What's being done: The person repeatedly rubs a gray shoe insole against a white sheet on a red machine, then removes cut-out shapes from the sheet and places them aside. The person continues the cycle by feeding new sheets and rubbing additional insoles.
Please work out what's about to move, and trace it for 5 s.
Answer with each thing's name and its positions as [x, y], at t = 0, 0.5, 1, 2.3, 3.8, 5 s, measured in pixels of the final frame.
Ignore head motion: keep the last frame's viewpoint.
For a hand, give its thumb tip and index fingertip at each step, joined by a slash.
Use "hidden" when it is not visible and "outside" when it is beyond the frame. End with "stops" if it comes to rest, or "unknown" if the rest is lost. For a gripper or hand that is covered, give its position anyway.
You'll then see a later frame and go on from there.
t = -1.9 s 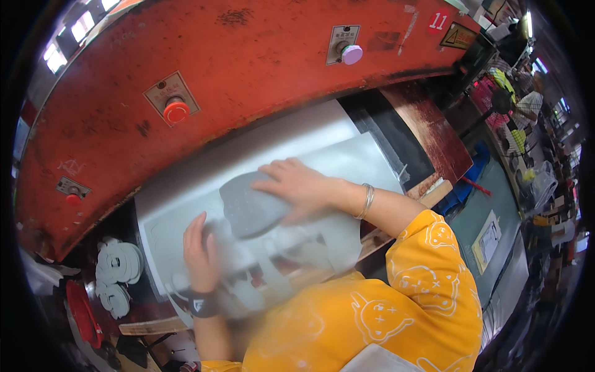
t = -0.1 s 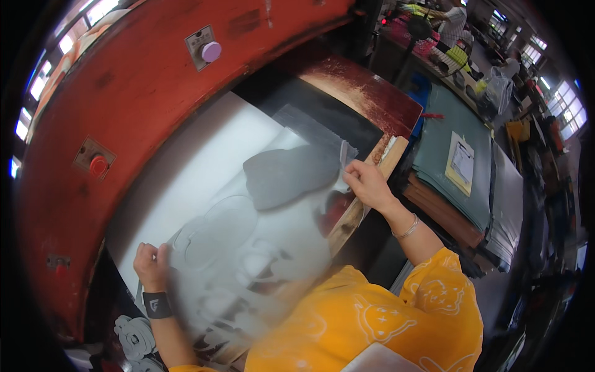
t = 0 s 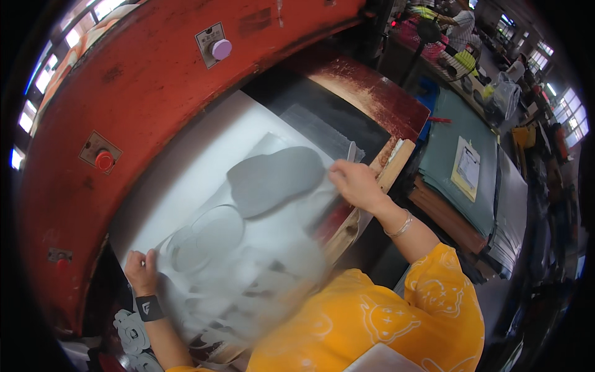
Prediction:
gray insole-shaped cutting die: [275, 179] [275, 179] [275, 179] [266, 190] [262, 169] [269, 186]
gray sheet with cut-out holes: [244, 246] [257, 247] [240, 262] [243, 257] stops
left hand: [151, 250]/[145, 262] [157, 254]/[151, 241] [218, 229]/[206, 209] unknown
right hand: [333, 173]/[334, 169] [339, 183]/[341, 173] [328, 183]/[335, 173] [292, 203]/[252, 204] [281, 199]/[265, 157] [314, 198]/[297, 156]

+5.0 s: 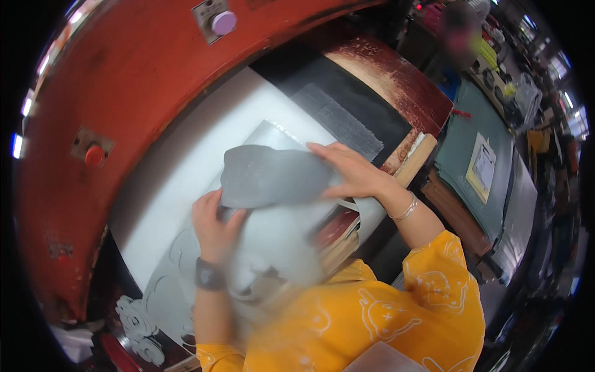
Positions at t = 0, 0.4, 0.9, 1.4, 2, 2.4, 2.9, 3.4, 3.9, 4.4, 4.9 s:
gray insole-shaped cutting die: [277, 176] [271, 175] [258, 187] [267, 184] [269, 177] [271, 174] [265, 172] [254, 173] [346, 102] [351, 107] [351, 107]
left hand: [239, 212]/[222, 190] [233, 211]/[218, 193] [228, 219]/[213, 200] [231, 224]/[201, 213] [247, 219]/[224, 206] [250, 214]/[233, 202] [212, 205]/[217, 198] [216, 202]/[214, 192] [227, 250]/[202, 239] [221, 235]/[203, 216] [256, 245]/[234, 223]
right hand: [325, 193]/[311, 146] [320, 189]/[310, 142] [332, 161]/[321, 139] [345, 196]/[337, 184] [327, 198]/[310, 154] [313, 198]/[284, 160] [302, 194]/[268, 159] [289, 190]/[257, 164] [354, 126]/[348, 99] [336, 206]/[321, 186] [310, 176]/[295, 155]

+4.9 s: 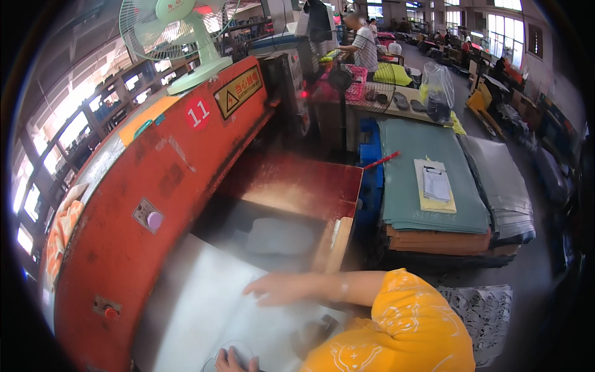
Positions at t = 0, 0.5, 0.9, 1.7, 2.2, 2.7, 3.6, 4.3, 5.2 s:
gray sheet with cut-out holes: [256, 344] [257, 358] [250, 371] outside outside outside outside outside outside
gray U-shaped cut-out: hidden hidden hidden [216, 361] [220, 360] outside hidden hidden hidden
left hand: [255, 359]/[232, 349] [276, 365]/[251, 354] [248, 358]/[245, 352] [224, 367]/[225, 361] [220, 366]/[225, 365] outside outside outside outside
right hand: [264, 304]/[250, 293] [259, 326]/[258, 314] [233, 346]/[227, 339] [234, 365]/[208, 355] [232, 370]/[221, 360] [249, 371]/[249, 363] [249, 349]/[248, 341] [238, 342]/[234, 343] outside

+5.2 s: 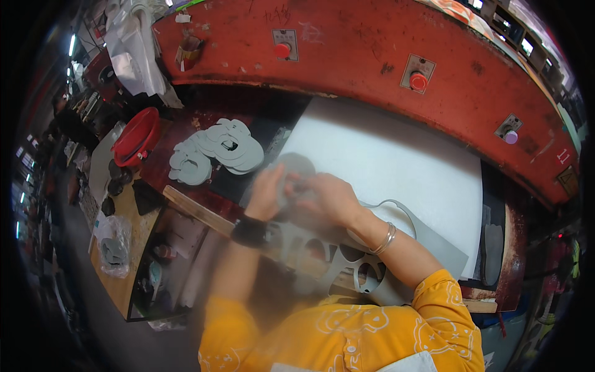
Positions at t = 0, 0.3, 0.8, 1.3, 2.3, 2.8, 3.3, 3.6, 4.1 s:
gray sheet with cut-out holes: [344, 246] [339, 237] [338, 237] [345, 242] [452, 341] hidden outside stops
gray U-shaped cut-out: [294, 177] [228, 106] [166, 116] [186, 151] stops
left hand: [274, 159]/[286, 163] [198, 89]/[202, 101] [155, 96]/[160, 104] [217, 189]/[211, 167] [485, 148]/[485, 150] unknown
right hand: [308, 207]/[307, 191] [319, 227]/[321, 222] [323, 231]/[319, 220] [468, 265]/[476, 254] outside unknown

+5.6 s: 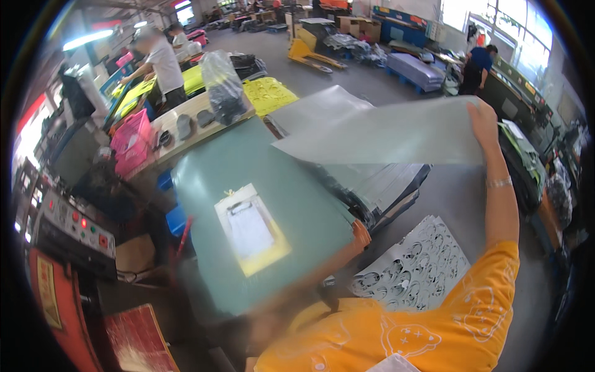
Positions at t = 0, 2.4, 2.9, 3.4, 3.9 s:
smooth gray sheet: [390, 133] hidden hidden outside hidden

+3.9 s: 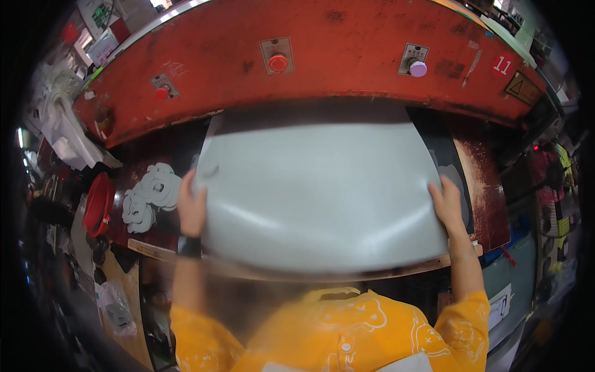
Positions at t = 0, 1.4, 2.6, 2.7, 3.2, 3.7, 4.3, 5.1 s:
gray insole-shaped cutting die: [455, 191] [272, 181] [256, 184] [253, 181] [248, 182] hidden hidden [253, 237]
sliding press table with white cutting board: [316, 186] [316, 186] [316, 186] [316, 186] [312, 193] [312, 197] [312, 193] [322, 223]
left hand: [207, 193]/[196, 176] [220, 211]/[220, 197] [223, 229]/[215, 199] [222, 229]/[216, 201] [236, 256]/[235, 248] [230, 239]/[228, 237] [230, 234]/[225, 238] [244, 296]/[238, 297]
right hand: [430, 186]/[436, 183] [265, 194]/[271, 158] [249, 190]/[254, 158] [250, 182]/[260, 153] [321, 173]/[336, 155] [452, 129]/[476, 128] [313, 246]/[317, 232] [249, 260]/[247, 232]

